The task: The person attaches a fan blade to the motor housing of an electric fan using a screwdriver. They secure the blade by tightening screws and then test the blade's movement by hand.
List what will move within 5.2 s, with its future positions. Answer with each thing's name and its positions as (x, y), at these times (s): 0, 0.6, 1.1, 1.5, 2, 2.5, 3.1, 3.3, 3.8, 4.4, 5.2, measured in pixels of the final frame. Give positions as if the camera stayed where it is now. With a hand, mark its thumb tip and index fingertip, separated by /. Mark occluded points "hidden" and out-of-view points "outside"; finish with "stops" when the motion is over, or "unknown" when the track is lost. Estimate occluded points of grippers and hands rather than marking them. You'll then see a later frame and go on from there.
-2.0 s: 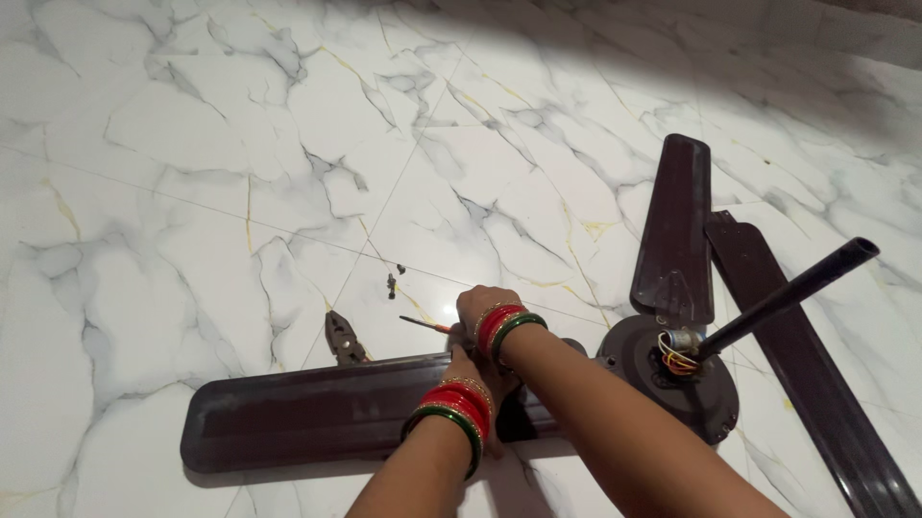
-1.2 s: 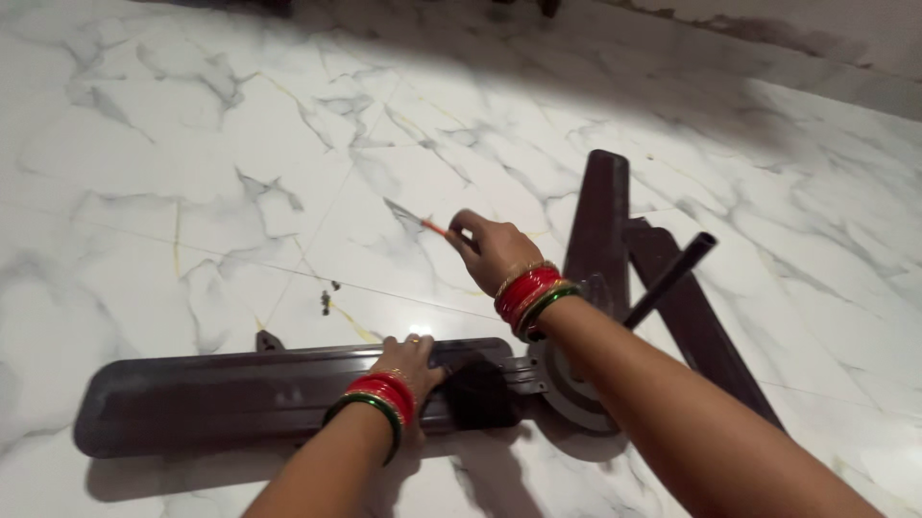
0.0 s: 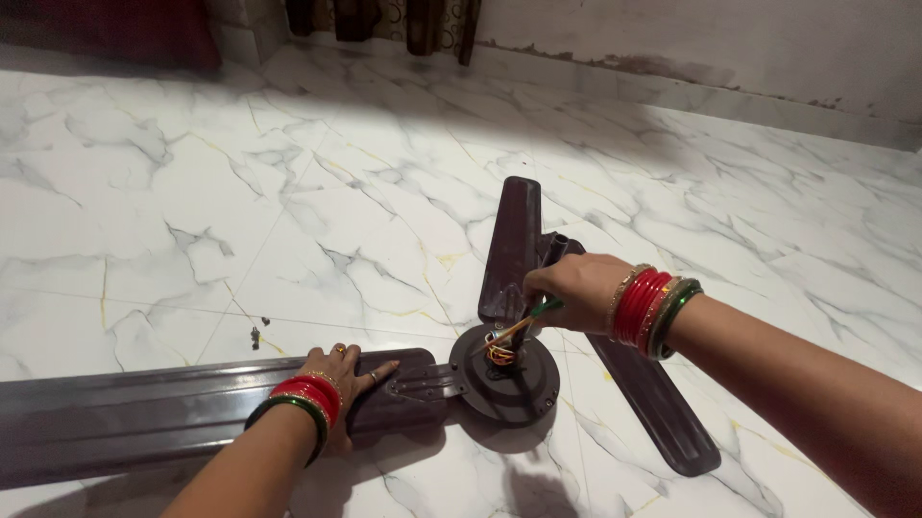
orange screwdriver with green handle: (516, 327) (506, 324) (502, 323) (503, 321) (502, 323) (498, 323) (491, 319) (487, 323) (477, 332) stops
dark brown fan blade: (213, 414) (205, 407) (206, 411) (204, 409) (203, 410) (204, 406) (203, 407) (202, 407) (196, 404) stops
left hand: (344, 455)/(390, 359) (340, 457)/(389, 359) (340, 460)/(389, 362) (340, 459)/(390, 363) (336, 461)/(390, 362) (335, 456)/(390, 361) (339, 454)/(391, 358) (333, 459)/(389, 363) (331, 455)/(391, 363) (325, 457)/(390, 364) (323, 455)/(388, 364)
right hand: (536, 320)/(542, 309) (533, 315)/(532, 303) (526, 311)/(526, 302) (526, 309)/(528, 301) (527, 309)/(527, 300) (524, 306)/(524, 299) (527, 292)/(522, 286) (516, 293)/(513, 286) (505, 314)/(527, 319) (499, 304)/(514, 299) (503, 310)/(512, 287)

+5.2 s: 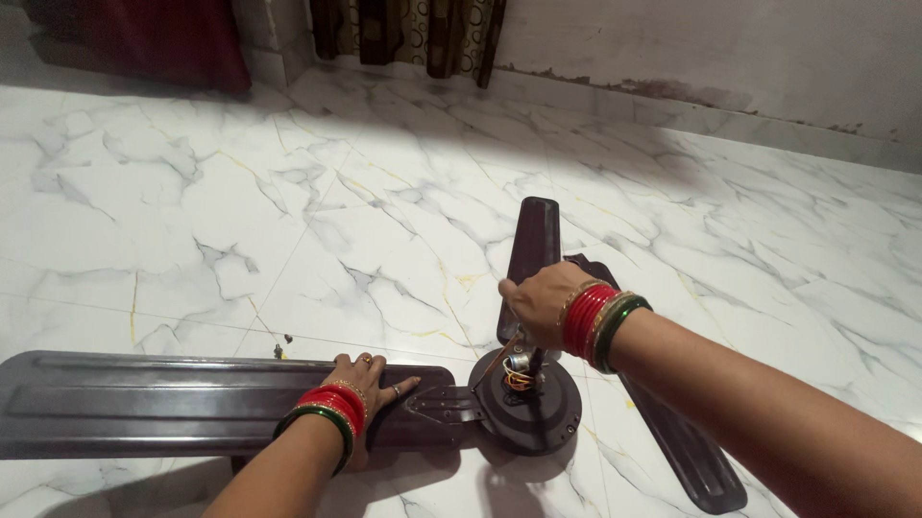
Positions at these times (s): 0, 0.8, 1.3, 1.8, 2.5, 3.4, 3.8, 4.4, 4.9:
right hand: (528, 326)/(537, 304) (540, 328)/(525, 308) (502, 325)/(521, 304) (495, 308)/(515, 295) (523, 323)/(529, 308) (548, 335)/(533, 301) (524, 320)/(527, 311) (520, 311)/(525, 303) (525, 331)/(517, 293)

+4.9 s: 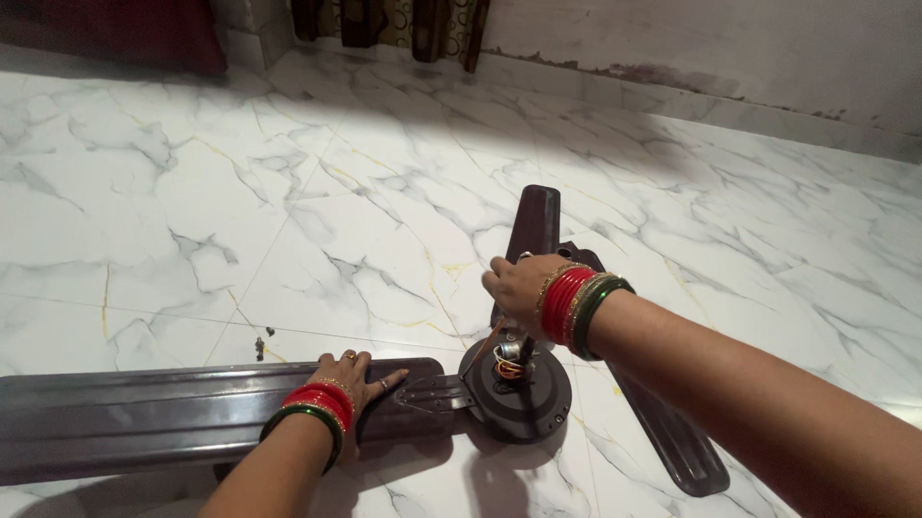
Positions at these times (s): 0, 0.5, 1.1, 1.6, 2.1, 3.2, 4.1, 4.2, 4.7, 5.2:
orange screwdriver with green handle: (491, 335) (492, 339) (484, 342) (506, 348) (499, 346) (508, 351) (504, 346) (504, 345) (510, 342) (521, 342)
dark brown fan blade: (219, 416) (223, 416) (219, 413) (223, 408) (224, 404) (225, 397) (230, 390) stops
right hand: (515, 326)/(507, 288) (532, 331)/(545, 316) (508, 324)/(529, 324) (520, 350)/(547, 325) (525, 335)/(538, 330) (542, 340)/(531, 320) (529, 334)/(544, 324) (521, 335)/(547, 326) (532, 323)/(556, 332) (536, 339)/(549, 336)

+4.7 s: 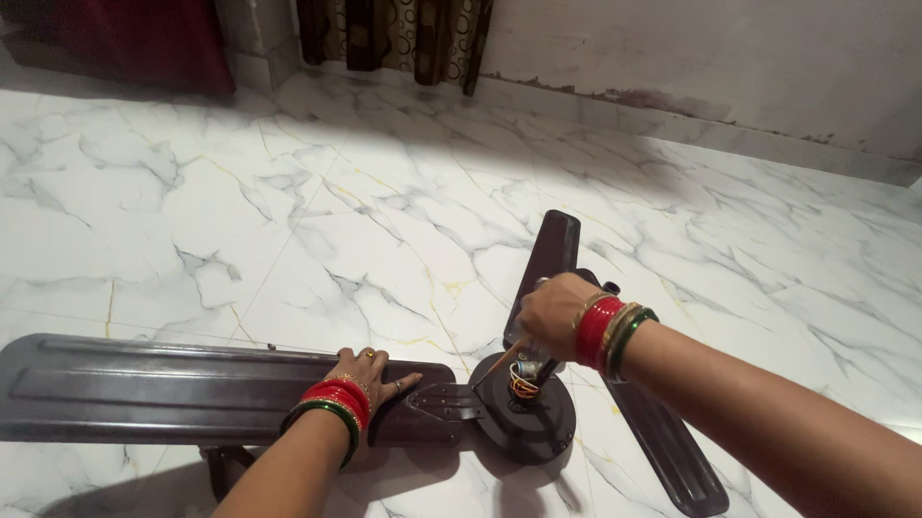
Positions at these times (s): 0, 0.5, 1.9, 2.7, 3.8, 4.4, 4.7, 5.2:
orange screwdriver with green handle: (514, 348) (525, 348) (508, 351) (535, 371) (504, 333) (507, 332) (510, 340) (433, 322)
dark brown fan blade: (230, 396) (234, 394) (237, 399) (237, 379) (279, 315) (309, 320) (313, 324) (329, 300)
fan motor housing with downrod and blade: (521, 407) (521, 407) (521, 407) (518, 402) (516, 367) (521, 357) stops
left hand: (352, 461)/(414, 373) (352, 461)/(415, 374) (353, 464)/(416, 372) (354, 440)/(418, 363) (357, 382)/(427, 325) (388, 377)/(433, 310) (380, 394)/(414, 305) (260, 348)/(260, 345)
right hand: (536, 329)/(559, 338) (540, 345)/(553, 343) (526, 332)/(536, 335) (574, 373)/(573, 357) (532, 357)/(542, 326) (527, 357)/(537, 323) (528, 362)/(535, 327) (443, 345)/(455, 341)

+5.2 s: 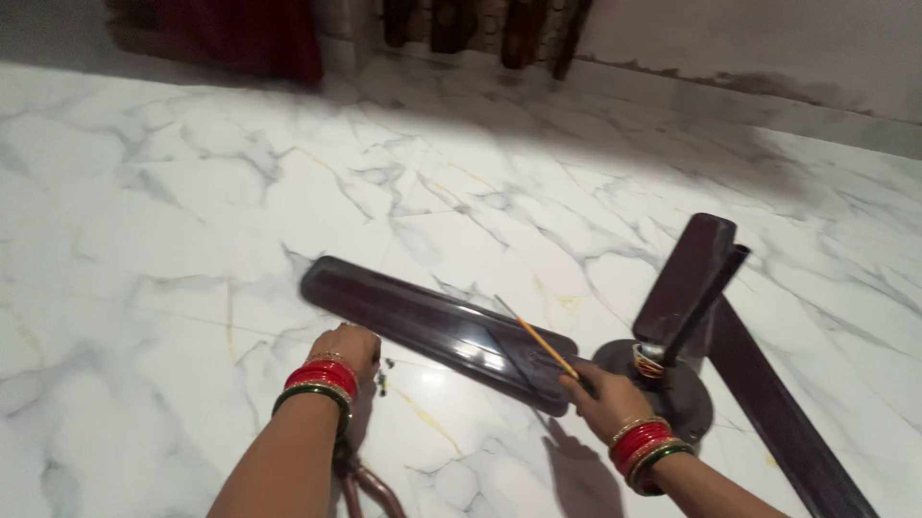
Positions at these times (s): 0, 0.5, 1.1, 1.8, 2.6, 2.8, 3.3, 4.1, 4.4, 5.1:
orange screwdriver with green handle: (549, 350) (507, 353) (548, 367) (629, 304) (628, 382) (628, 394) (630, 392) (619, 390) (626, 388) (614, 384)
dark brown fan blade: (439, 329) (439, 329) (439, 329) (439, 329) (435, 316) (433, 324) (424, 331) (398, 347) (399, 345) (404, 362)
fan motor housing with downrod and blade: (651, 393) (651, 393) (651, 393) (651, 393) (631, 390) (634, 398) (632, 408) (631, 412) (634, 412) (652, 410)
small dark screw: (382, 387) (382, 387) (396, 365) hidden hidden hidden hidden hidden hidden hidden
left hand: (369, 368)/(367, 363) (403, 394)/(374, 391) (397, 371)/(377, 367) (635, 335)/(627, 340) (479, 383)/(502, 331) (471, 386)/(507, 322) (478, 417)/(510, 328) (490, 430)/(513, 334) (486, 430)/(513, 335) (487, 447)/(520, 346)
right hand: (564, 379)/(571, 372) (521, 379)/(529, 379) (563, 394)/(571, 401) (637, 352)/(627, 361) (670, 418)/(683, 414) (670, 425)/(673, 414) (664, 425)/(653, 399) (656, 433)/(655, 405) (664, 434)/(666, 419) (636, 428)/(640, 420)

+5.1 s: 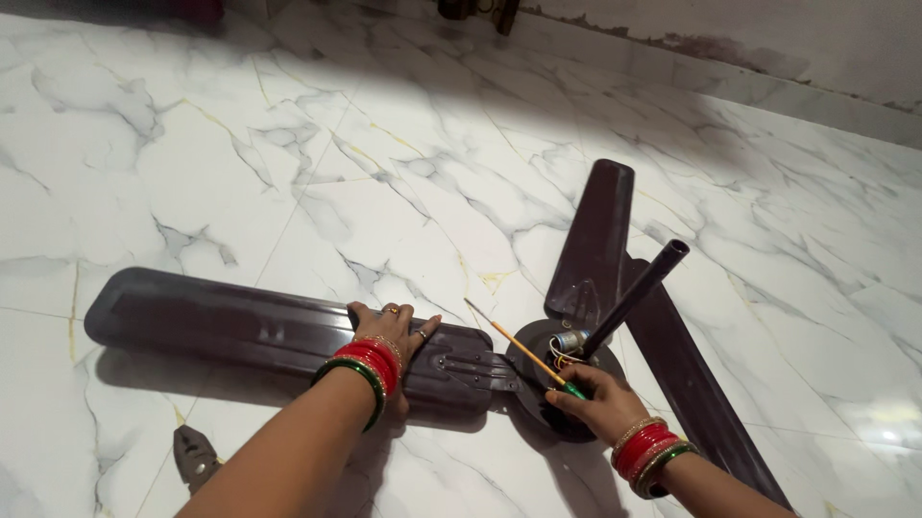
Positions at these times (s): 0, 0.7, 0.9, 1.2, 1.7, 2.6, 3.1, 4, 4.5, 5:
orange screwdriver with green handle: (529, 354) (521, 350) (503, 349) (489, 349) (482, 342) (494, 342) (558, 356) (504, 453) (511, 460) (511, 460)
right hand: (546, 397)/(553, 389) (540, 403)/(544, 396) (523, 394)/(535, 385) (519, 387)/(525, 379) (515, 387)/(530, 379) (499, 375)/(546, 391) (592, 373)/(597, 358) (536, 466)/(545, 453) (532, 382)/(509, 367) (527, 375)/(517, 371)

